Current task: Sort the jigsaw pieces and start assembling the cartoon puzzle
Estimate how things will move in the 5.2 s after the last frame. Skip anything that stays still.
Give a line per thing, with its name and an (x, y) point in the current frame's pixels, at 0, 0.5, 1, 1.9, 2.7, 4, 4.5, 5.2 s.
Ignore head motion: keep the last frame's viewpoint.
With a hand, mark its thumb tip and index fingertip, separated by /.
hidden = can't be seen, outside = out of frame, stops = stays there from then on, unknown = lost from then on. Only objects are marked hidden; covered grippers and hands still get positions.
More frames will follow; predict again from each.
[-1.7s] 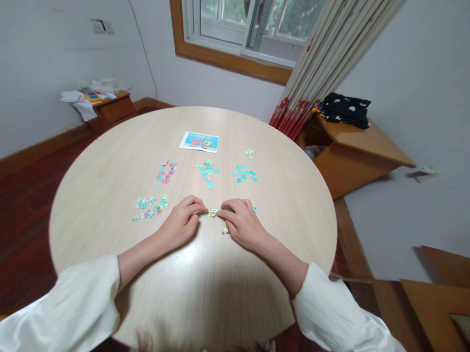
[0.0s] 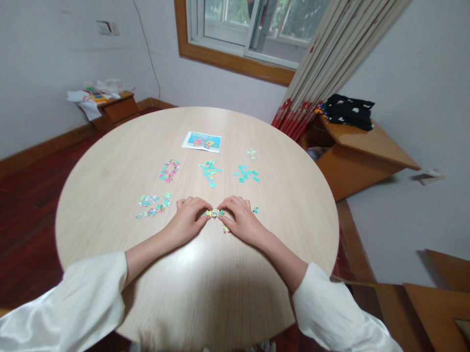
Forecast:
yellow cartoon-face jigsaw piece: (215, 213) (215, 212) (219, 205) (219, 204) (219, 204) (218, 209) (217, 204) (215, 206)
turquoise and yellow jigsaw piece: (209, 213) (208, 212) (211, 204) (212, 203) (212, 204) (212, 207) hidden hidden
left hand: (210, 215)/(211, 213) (210, 213)/(212, 212) (204, 204)/(210, 200) (204, 208)/(213, 198) (205, 209)/(214, 199) (220, 208)/(218, 211) (214, 204)/(217, 206) (215, 207)/(213, 205)
right hand: (219, 216)/(216, 213) (220, 213)/(215, 213) (223, 206)/(221, 204) (227, 204)/(222, 201) (226, 205)/(222, 201) (221, 208)/(218, 206) (222, 203)/(216, 202) (217, 206)/(217, 211)

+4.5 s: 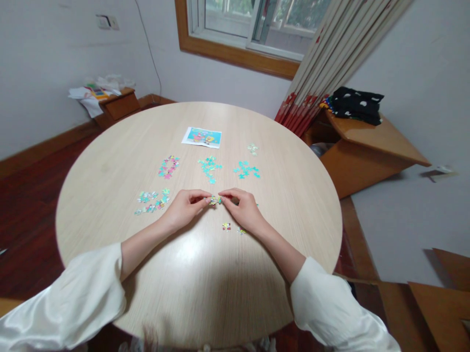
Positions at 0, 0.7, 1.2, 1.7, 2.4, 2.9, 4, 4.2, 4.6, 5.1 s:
yellow cartoon-face jigsaw piece: (216, 200) (214, 202) (214, 204) (215, 206) (215, 203) (214, 202) (215, 204) (215, 205) (213, 206) (210, 212)
left hand: (213, 200)/(216, 202) (214, 203)/(212, 201) (214, 205)/(211, 204) (215, 208)/(212, 206) (217, 207)/(213, 206) (217, 202)/(214, 200) (216, 205)/(211, 200) (216, 205)/(211, 199) (209, 205)/(207, 202) (196, 213)/(204, 214)
right hand: (221, 199)/(215, 198) (215, 202)/(215, 208) (217, 204)/(217, 209) (216, 206)/(217, 212) (215, 202)/(218, 204) (212, 207)/(214, 204) (213, 208)/(218, 204) (212, 208)/(219, 207) (214, 208)/(215, 207) (213, 212)/(209, 212)

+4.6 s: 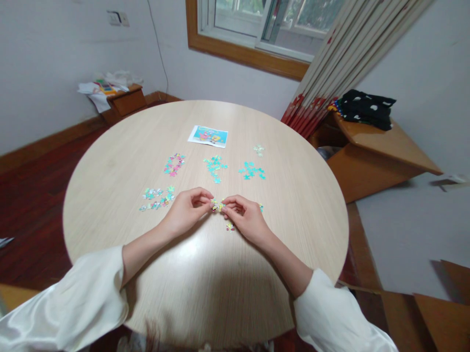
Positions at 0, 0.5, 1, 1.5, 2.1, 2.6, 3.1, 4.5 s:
turquoise and yellow jigsaw piece: hidden (225, 201) (225, 201) (225, 201) (225, 201) (225, 204) (228, 195) (216, 210)
left hand: (214, 205)/(213, 202) (201, 212)/(208, 213) (197, 230)/(216, 219) (199, 232)/(215, 221) (201, 230)/(218, 218) (200, 229)/(217, 216) (214, 207)/(222, 209) (218, 205)/(212, 212)
right hand: (219, 208)/(220, 207) (218, 212)/(213, 211) (219, 213)/(212, 212) (217, 211)/(214, 212) (231, 198)/(224, 198) (224, 206)/(223, 203) (231, 197)/(226, 201) (220, 214)/(216, 208)

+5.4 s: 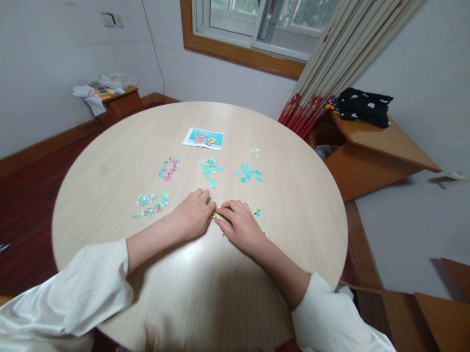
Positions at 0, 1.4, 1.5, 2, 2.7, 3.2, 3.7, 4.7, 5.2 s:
left hand: (212, 212)/(209, 214) (205, 217)/(205, 219) (205, 227)/(212, 218) (208, 236)/(217, 218) (205, 222)/(213, 213) (203, 226)/(218, 217) (204, 225)/(218, 216) (202, 225)/(218, 216) (198, 215)/(210, 214)
right hand: (215, 220)/(212, 214) (215, 220)/(211, 213) (215, 219)/(211, 214) (229, 210)/(223, 203) (233, 215)/(229, 213) (240, 209)/(236, 211) (247, 211)/(243, 212) (245, 208)/(241, 206) (243, 208)/(239, 208)

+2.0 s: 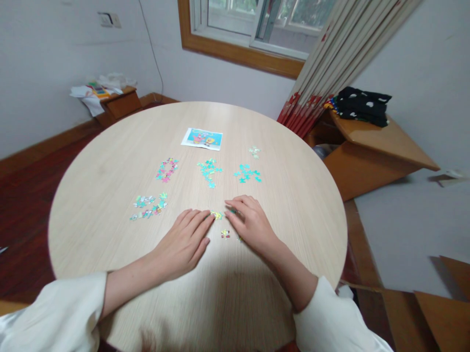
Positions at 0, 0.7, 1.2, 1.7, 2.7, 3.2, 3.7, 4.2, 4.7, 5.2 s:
left hand: (207, 237)/(215, 219) (203, 223)/(212, 215) (202, 227)/(217, 219) (202, 227)/(217, 217) (201, 227)/(217, 218) (196, 216)/(208, 216) (195, 208)/(207, 212) (193, 205)/(204, 209) stops
right hand: (227, 211)/(222, 205) (232, 216)/(228, 214) (238, 210)/(235, 212) (246, 212)/(241, 212) (244, 209)/(240, 207) (242, 208)/(238, 209) (244, 207)/(240, 206) (222, 245)/(220, 235) (225, 240)/(226, 236) (224, 238)/(224, 231)

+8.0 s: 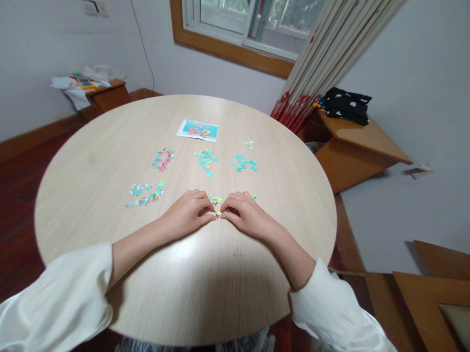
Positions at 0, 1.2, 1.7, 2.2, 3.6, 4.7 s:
left hand: (216, 216)/(213, 215) (209, 211)/(210, 216) (210, 206)/(208, 211) (210, 207)/(209, 211) (205, 205)/(217, 205) (203, 212)/(220, 212)
right hand: (221, 214)/(221, 216) (219, 212)/(219, 213) (217, 207)/(217, 209) (219, 207)/(218, 209) (261, 190)/(253, 191) (242, 216)/(241, 216)

